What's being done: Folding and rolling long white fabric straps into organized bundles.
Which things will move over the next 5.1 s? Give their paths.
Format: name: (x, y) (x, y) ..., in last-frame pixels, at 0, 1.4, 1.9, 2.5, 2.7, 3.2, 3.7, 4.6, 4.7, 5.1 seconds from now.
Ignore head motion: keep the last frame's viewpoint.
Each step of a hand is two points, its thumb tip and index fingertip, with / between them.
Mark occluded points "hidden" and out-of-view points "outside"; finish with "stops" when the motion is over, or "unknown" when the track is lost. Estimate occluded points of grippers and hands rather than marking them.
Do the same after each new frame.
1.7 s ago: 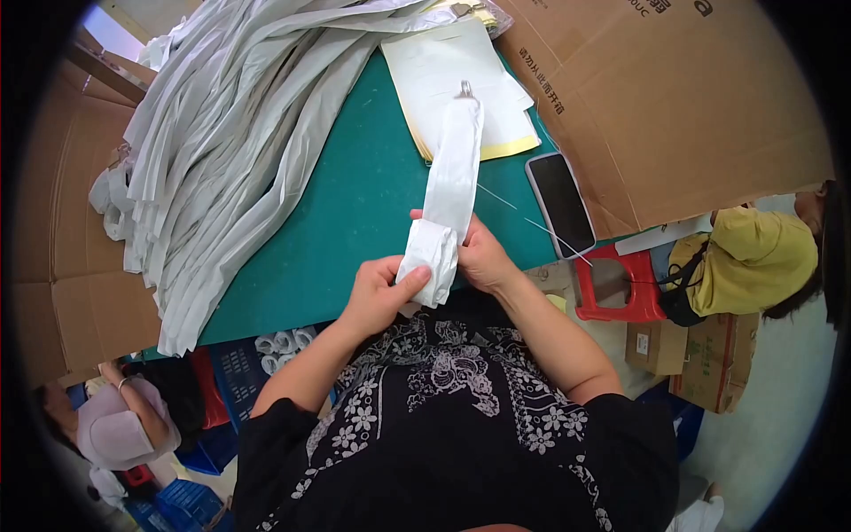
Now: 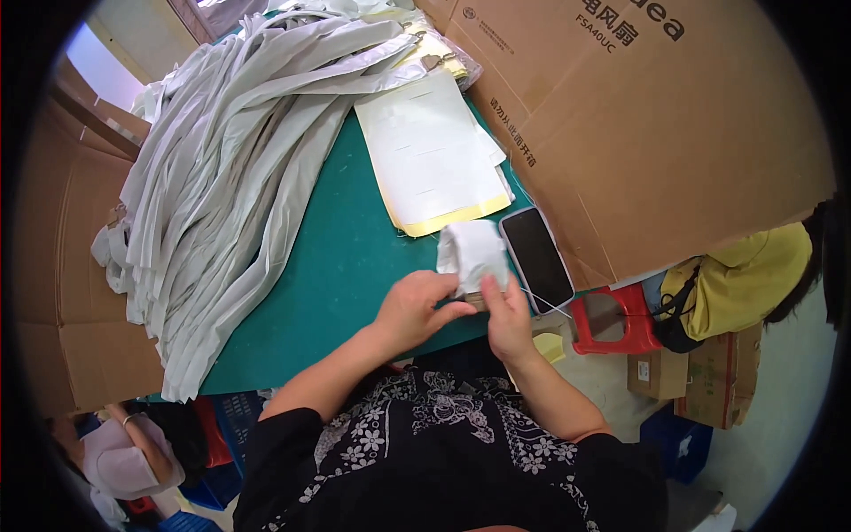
white wrapped strap with metal clasp: (473, 255) (535, 142) (477, 146) (467, 147) (420, 176) (393, 263) (396, 282) (367, 310) (364, 312) (392, 274)
white adhesive strip: hidden (477, 193) (450, 204) (293, 229) (320, 241) (392, 289) (367, 308) (397, 307) (389, 309) (403, 278)
left hand: (459, 300)/(457, 282) (456, 205)/(452, 203) (424, 220)/(425, 214) (281, 199)/(281, 192) (345, 244)/(345, 247) (400, 288)/(387, 308) (391, 302)/(376, 291) (376, 368)/(400, 300) (370, 368)/(398, 307) (385, 318)/(355, 292)
right hand: (490, 273)/(477, 261) (553, 159)/(539, 141) (487, 156)/(476, 146) (475, 158)/(468, 152) (437, 193)/(432, 190) (412, 294)/(413, 264) (417, 305)/(412, 285) (393, 353)/(405, 310) (389, 350)/(397, 309) (416, 314)/(414, 296)

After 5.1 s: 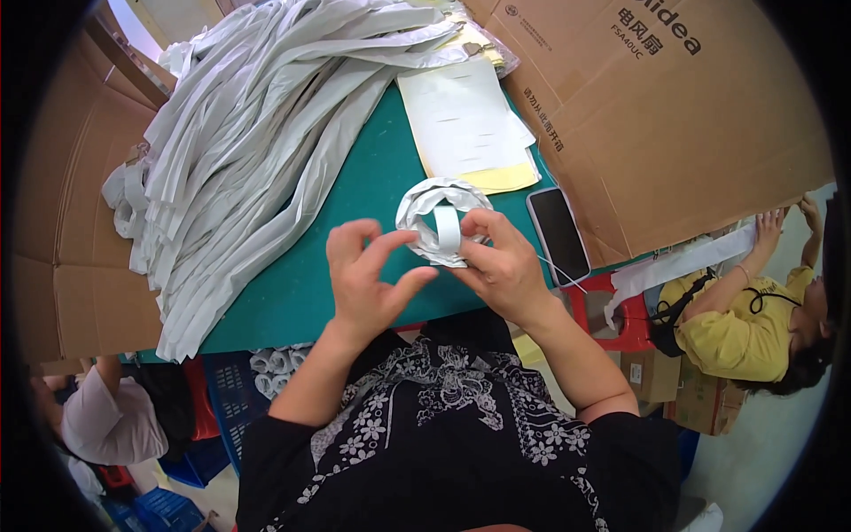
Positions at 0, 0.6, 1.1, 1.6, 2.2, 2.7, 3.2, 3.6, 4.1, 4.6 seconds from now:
white wrapped strap with metal clasp: (443, 221) (440, 292) (451, 318) (451, 287) (435, 305) (98, 112) (119, 171) stops
white wrapped strap with metal clasp: hidden hidden hidden hidden (305, 206) (305, 206) (300, 215) (358, 232) (396, 229) (395, 274)
white adhesive strip: (448, 229) (453, 315) (448, 330) (454, 284) hidden hidden hidden hidden hidden hidden
left hand: (429, 264)/(403, 236) (440, 314)/(455, 307) (431, 328)/(455, 325) (441, 311)/(452, 286) (426, 330)/(435, 275) (116, 129)/(103, 119) (277, 219)/(269, 214) (358, 248)/(362, 254) (392, 286)/(401, 284) (373, 340)/(382, 330)
right hand: (456, 266)/(459, 246) (467, 313)/(455, 304) (461, 314)/(453, 323) (454, 267)/(450, 285) (437, 302)/(431, 307) (441, 223)/(438, 212) (419, 249)/(420, 247) (368, 223)/(362, 234) (400, 189)/(391, 199) (382, 244)/(382, 241)

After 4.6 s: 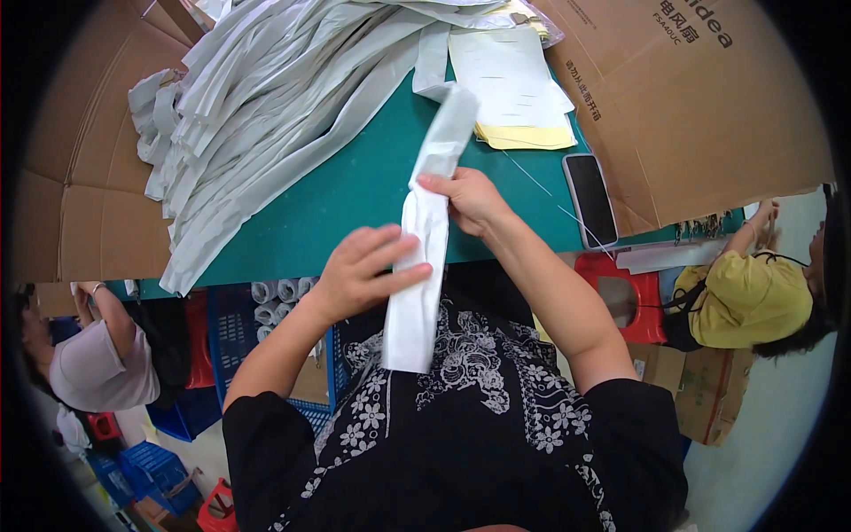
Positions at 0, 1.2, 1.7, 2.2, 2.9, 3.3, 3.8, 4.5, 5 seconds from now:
white wrapped strap with metal clasp: (428, 213) (441, 220) (445, 241) (450, 221) (450, 238) (460, 230) (500, 178) (591, 125) (574, 124)
left hand: (400, 273)/(414, 258) (399, 239)/(414, 226) (440, 304)/(448, 286) (435, 257)/(441, 228) (441, 268)/(439, 276) (439, 195)/(457, 211) (501, 185)/(503, 171) (519, 132)/(510, 124) (461, 78)/(462, 83)
right hand: (420, 179)/(418, 178) (441, 230)/(429, 229) (456, 246)/(434, 211) (455, 229)/(435, 237) (451, 244)/(435, 206) (473, 205)/(442, 186) (502, 212)/(520, 183) (621, 136)/(599, 119) (596, 132)/(581, 120)

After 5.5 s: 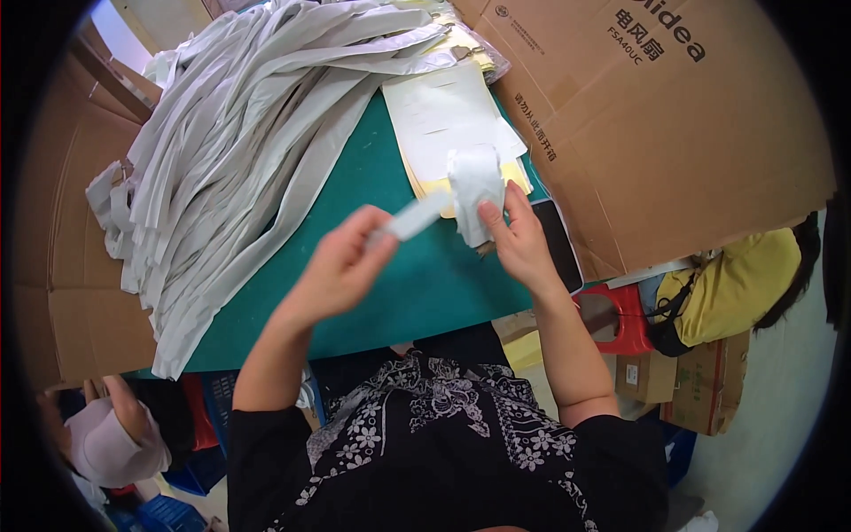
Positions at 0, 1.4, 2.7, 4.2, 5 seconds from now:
white wrapped strap with metal clasp: (476, 194) (426, 227) (383, 261) (399, 241) (413, 291)
white adhesive strip: (414, 218) hidden hidden (397, 249) (420, 307)
left hand: (390, 237)/(390, 238) (427, 278)/(423, 256) (394, 311)/(397, 253) (367, 286)/(340, 268) (410, 303)/(424, 289)
right hand: (485, 202)/(481, 194) (430, 274)/(441, 238) (416, 296)/(422, 263) (422, 284)/(424, 258) (427, 299)/(422, 287)

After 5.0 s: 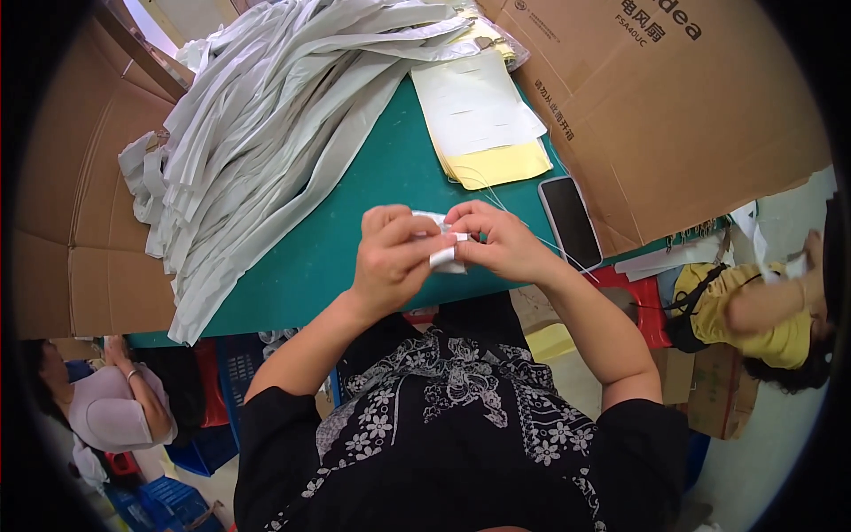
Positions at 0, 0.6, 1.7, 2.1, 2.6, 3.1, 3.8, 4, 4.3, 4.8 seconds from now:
white wrapped strap with metal clasp: (439, 239) (448, 272) (210, 155) (146, 137) (152, 141) stops
white wrapped strap with metal clasp: (319, 186) (319, 186) (319, 186) (319, 186) (359, 194) (389, 219) (391, 284) (397, 300) (395, 330) (395, 318)
white adhesive strip: (445, 253) (438, 282) hidden hidden hidden hidden hidden hidden hidden hidden
left hand: (435, 256)/(449, 240) (427, 291)/(444, 268) (250, 208)/(236, 177) (162, 130)/(162, 121) (366, 175)/(362, 183) (413, 107)/(412, 112) (385, 354)/(394, 343) (395, 314)/(409, 335) (411, 313)/(420, 328) (396, 285)/(416, 293)
right hand: (452, 253)/(447, 243) (443, 244)/(436, 262) (375, 237)/(360, 203) (398, 238)/(397, 235) (352, 223)/(348, 223) (378, 237)/(372, 238) (394, 239)/(381, 235) (398, 258)/(382, 255) (405, 335)/(397, 311) (405, 325)/(405, 303)

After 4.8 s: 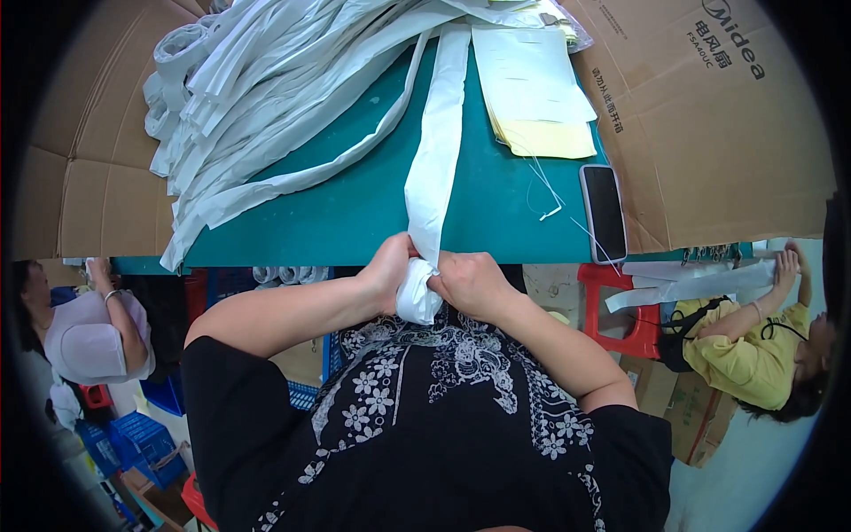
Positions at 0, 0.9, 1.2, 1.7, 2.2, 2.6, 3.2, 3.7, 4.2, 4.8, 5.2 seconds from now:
white wrapped strap with metal clasp: (420, 273) (449, 249) (442, 249) (457, 225) (458, 242) (445, 254) (486, 183) (568, 178) (622, 141) (574, 116) (516, 121)
white adhesive strip: hidden hidden hidden hidden hidden hidden hidden (553, 109) (562, 117) (455, 34) (481, 151)
left hand: (424, 238)/(443, 250) (425, 286)/(434, 272) (441, 294)/(436, 282) (441, 264)/(441, 230) (442, 286)/(445, 273) (443, 246)/(449, 258) (484, 200)/(486, 182) (533, 161)/(533, 165) (539, 128)/(533, 116) outside (499, 157)/(477, 166)
right hand: (427, 281)/(430, 259) (455, 255)/(426, 246) (452, 256)/(435, 215) (455, 229)/(438, 229) (459, 235)/(442, 197) (453, 259)/(432, 217) (512, 201)/(521, 169) (555, 206)/(560, 190) (628, 174)/(618, 152) (575, 133)/(562, 124) (520, 153)/(523, 132)

